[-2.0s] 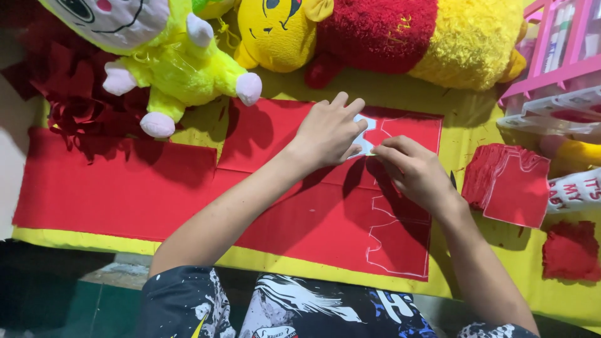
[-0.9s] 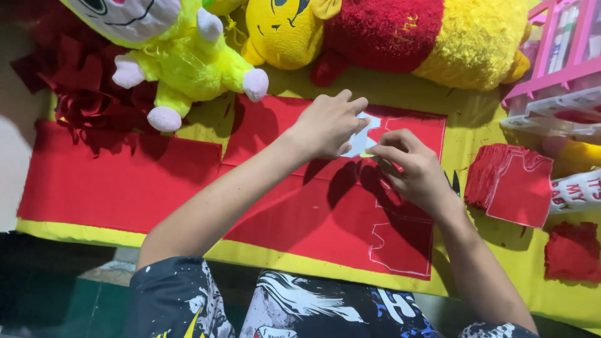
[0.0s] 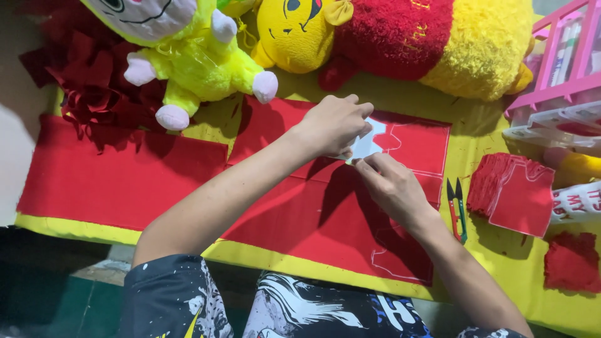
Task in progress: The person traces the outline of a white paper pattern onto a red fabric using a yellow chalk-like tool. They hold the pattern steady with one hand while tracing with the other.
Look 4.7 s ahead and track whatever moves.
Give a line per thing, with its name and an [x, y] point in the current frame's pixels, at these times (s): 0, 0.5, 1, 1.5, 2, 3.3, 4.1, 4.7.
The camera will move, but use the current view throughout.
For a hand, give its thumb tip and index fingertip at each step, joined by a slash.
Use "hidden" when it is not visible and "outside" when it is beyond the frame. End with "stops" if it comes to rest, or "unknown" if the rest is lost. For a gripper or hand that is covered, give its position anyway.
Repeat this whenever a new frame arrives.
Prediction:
white paper pattern: [364, 140] [364, 139] [365, 139] [365, 139] [364, 139] [357, 130] [344, 130] [340, 134]
yellow tailor's chalk: [353, 162] [319, 159] [372, 163] [341, 162] [325, 161] [399, 119] [331, 104] hidden
left hand: [348, 153]/[360, 132] [344, 146]/[358, 130] [346, 154]/[359, 131] [347, 151]/[358, 131] [349, 139]/[358, 132] [345, 151]/[361, 135] [362, 157]/[366, 149] [360, 152]/[370, 140]
right hand: [364, 169]/[362, 168] [332, 168]/[337, 174] [380, 168]/[375, 163] [352, 170]/[354, 175] [340, 169]/[342, 177] [405, 121]/[402, 116] [338, 102]/[332, 100] [332, 111]/[323, 106]

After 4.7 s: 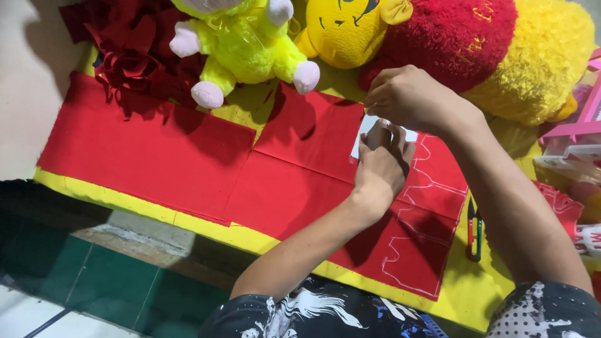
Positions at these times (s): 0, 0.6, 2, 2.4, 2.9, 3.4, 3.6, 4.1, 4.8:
white paper pattern: [374, 137] [372, 137] [366, 138] [365, 139] [366, 124] [368, 110] [357, 150] [370, 110] [370, 110]
left hand: [393, 158]/[404, 148] [391, 158]/[402, 149] [394, 157]/[403, 146] [394, 159]/[402, 147] [394, 161]/[398, 159] [394, 161]/[390, 163] [394, 157]/[391, 157] [396, 162]/[395, 164] [394, 164]/[395, 164]
right hand: [372, 112]/[364, 106] [369, 114]/[366, 112] [359, 120]/[363, 119] [373, 118]/[376, 127] [370, 136]/[372, 145] [349, 145]/[360, 150] [356, 140]/[367, 144] [369, 140]/[371, 148] [361, 137]/[366, 149]

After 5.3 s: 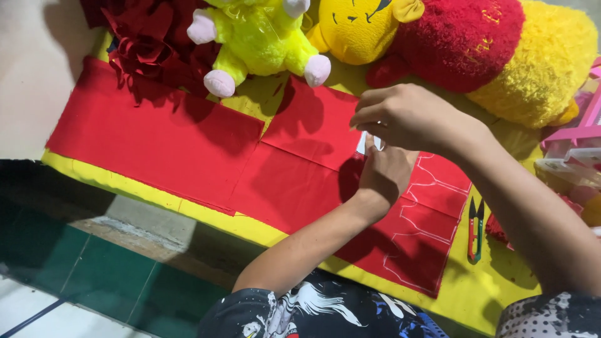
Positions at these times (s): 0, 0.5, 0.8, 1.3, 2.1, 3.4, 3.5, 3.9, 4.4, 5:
white paper pattern: [372, 141] [387, 130] [386, 130] [391, 134] [389, 166] [377, 181] stops
yellow tailor's chalk: hidden [413, 105] [447, 124] [462, 165] [456, 174] [444, 174] [444, 174] [443, 174] [437, 162] [377, 151]
left hand: [399, 163]/[397, 171] [395, 158]/[403, 144] [398, 158]/[405, 144] [386, 160]/[404, 137] [385, 190]/[402, 169] [372, 209]/[393, 183] [373, 208]/[393, 184] [372, 207]/[391, 184] [375, 205]/[393, 183] [371, 209]/[384, 190]
right hand: [359, 128]/[354, 128] [412, 111]/[412, 100] [444, 130]/[448, 119] [462, 169]/[462, 161] [455, 175]/[457, 167] [445, 173]/[444, 167] [446, 173]/[446, 166] [444, 174]/[444, 166] [440, 164]/[440, 155] [384, 154]/[382, 147]

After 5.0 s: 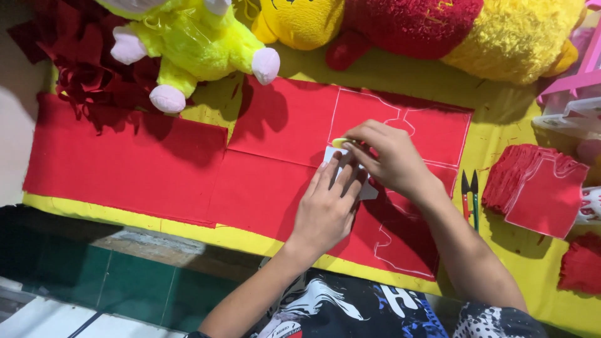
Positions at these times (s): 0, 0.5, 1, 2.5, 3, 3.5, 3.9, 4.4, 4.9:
yellow tailor's chalk: [342, 143] [327, 141] [324, 144] [351, 148] [359, 151] [372, 148] [367, 150] stops
left hand: [349, 202]/[359, 181] [351, 204]/[355, 185] [356, 205]/[356, 187] [355, 203]/[358, 179] [355, 205]/[364, 173] [352, 202]/[366, 171] stops
right hand: [349, 145]/[346, 138] [338, 144]/[332, 137] [335, 152]/[328, 144] [361, 152]/[362, 155] [371, 156]/[370, 156] [376, 156]/[377, 152] [374, 160]/[371, 150] [373, 165]/[378, 162] [371, 163]/[376, 162]

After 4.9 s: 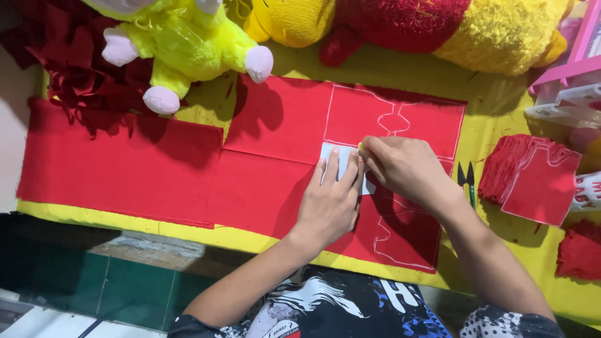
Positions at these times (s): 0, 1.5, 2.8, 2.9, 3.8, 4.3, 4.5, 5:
yellow tailor's chalk: [362, 146] [397, 156] [388, 163] [391, 167] [380, 173] [373, 180] [384, 174] [383, 175]
left hand: [354, 200]/[361, 160] [350, 196]/[373, 164] [341, 194]/[371, 164] [339, 194]/[372, 164] [341, 194]/[371, 164] [345, 190]/[369, 164] [347, 190]/[369, 164] [350, 191]/[367, 164]
right hand: [367, 156]/[372, 155] [398, 165]/[398, 143] [386, 168]/[387, 160] [391, 174]/[390, 159] [390, 180]/[384, 176] [388, 182]/[375, 178] [398, 177]/[389, 174] [384, 175]/[390, 162]

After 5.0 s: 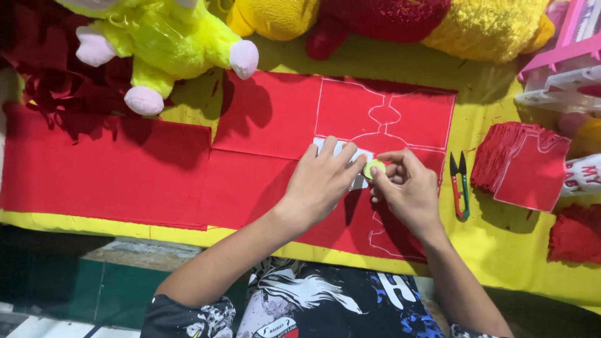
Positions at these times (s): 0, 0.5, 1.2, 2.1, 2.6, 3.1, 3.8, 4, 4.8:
yellow tailor's chalk: [374, 169] [371, 170] [370, 170] [373, 169] [361, 169] [361, 170] [383, 173] [378, 179] [369, 177]
left hand: [342, 187]/[357, 159] [341, 185]/[352, 163] [340, 185]/[350, 164] [341, 184]/[351, 162] [341, 182]/[349, 163] [340, 183]/[349, 164] [351, 184]/[351, 164] [356, 182]/[354, 163] [354, 181]/[353, 167]
right hand: [375, 170]/[380, 156] [369, 170]/[373, 159] [373, 173]/[375, 162] [377, 174]/[374, 157] [369, 177]/[363, 171] [371, 182]/[366, 174] [388, 181]/[386, 175] [384, 187]/[379, 177] [377, 188]/[372, 180]

